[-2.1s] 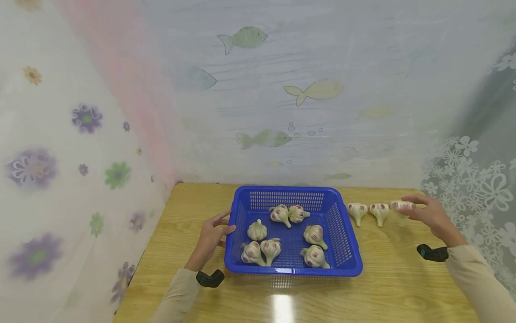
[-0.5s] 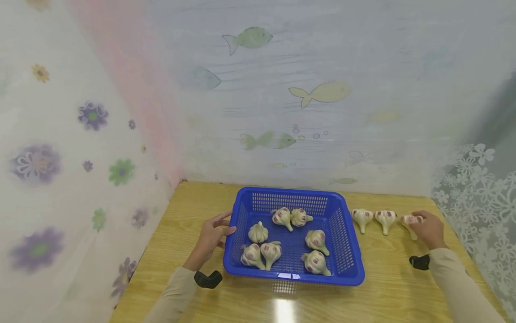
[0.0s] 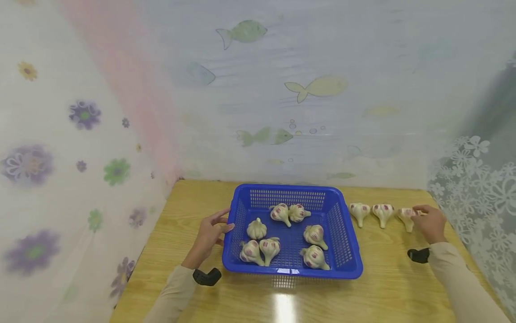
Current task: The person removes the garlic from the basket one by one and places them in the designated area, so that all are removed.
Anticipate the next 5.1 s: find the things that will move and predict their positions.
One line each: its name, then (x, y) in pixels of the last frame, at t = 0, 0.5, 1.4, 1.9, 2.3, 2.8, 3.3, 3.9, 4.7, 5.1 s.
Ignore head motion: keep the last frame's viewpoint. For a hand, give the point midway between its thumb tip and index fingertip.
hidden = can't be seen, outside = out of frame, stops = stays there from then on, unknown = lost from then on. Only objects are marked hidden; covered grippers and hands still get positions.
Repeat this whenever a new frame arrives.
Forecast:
right hand: (410, 212) (410, 208) (389, 197) (368, 199) (355, 204) (340, 212) (328, 218) (315, 224) (307, 235) (306, 234)

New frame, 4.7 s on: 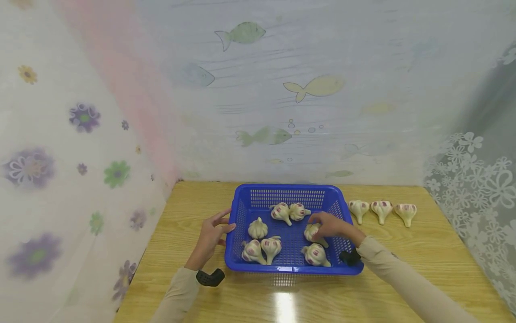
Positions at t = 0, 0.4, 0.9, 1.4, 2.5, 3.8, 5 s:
white garlic bulb with purple streaks: (314, 233) (313, 231) (317, 223) (322, 217) (335, 211) (355, 208) (388, 206)
right hand: (308, 233) (307, 231) (310, 222) (316, 216) (330, 210) (352, 204) (385, 201)

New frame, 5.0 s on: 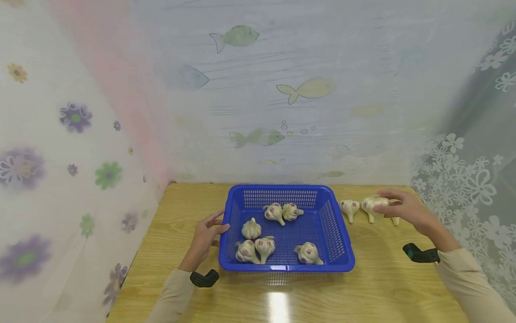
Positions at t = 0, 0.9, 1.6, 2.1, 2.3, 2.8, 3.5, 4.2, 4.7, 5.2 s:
white garlic bulb with purple streaks: (377, 205) (402, 205) (413, 206) (415, 207) (416, 207) (418, 208) (414, 212) stops
right hand: (374, 200) (395, 200) (406, 199) (409, 199) (408, 199) (414, 204) (412, 207) (414, 204) (419, 205) (420, 206)

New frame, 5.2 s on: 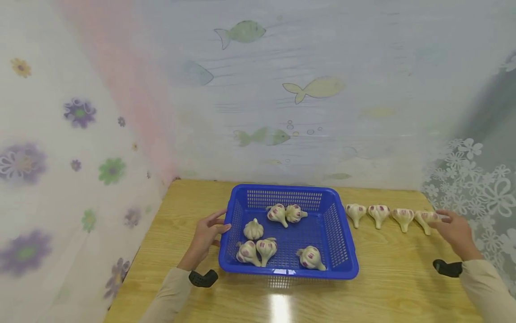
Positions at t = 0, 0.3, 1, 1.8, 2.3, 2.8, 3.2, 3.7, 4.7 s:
right hand: (431, 214) (422, 211) (390, 208) (356, 216) (337, 224) (321, 233) (309, 237) (301, 248) (301, 251)

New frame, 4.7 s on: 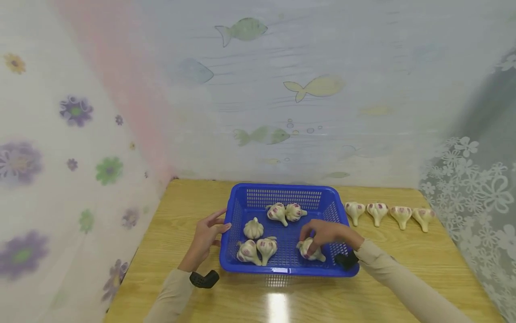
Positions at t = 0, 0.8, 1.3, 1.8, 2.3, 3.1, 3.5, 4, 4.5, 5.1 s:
white garlic bulb with purple streaks: (310, 249) (318, 232) (325, 227) (334, 223) (346, 221) (359, 222) (364, 227) (366, 231) (367, 237) (366, 242)
right hand: (302, 249) (310, 232) (317, 224) (327, 218) (338, 214) (355, 215) (358, 217) (362, 220) (362, 225) (361, 231)

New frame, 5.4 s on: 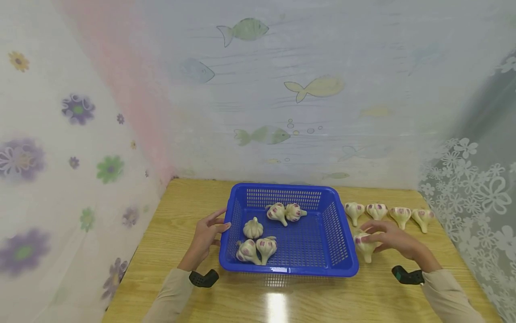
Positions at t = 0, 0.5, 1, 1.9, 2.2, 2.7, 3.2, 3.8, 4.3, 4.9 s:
right hand: (360, 232) (359, 232) (359, 235) (360, 235) (360, 235) (361, 231) (355, 215) (335, 208) (320, 209) (302, 212)

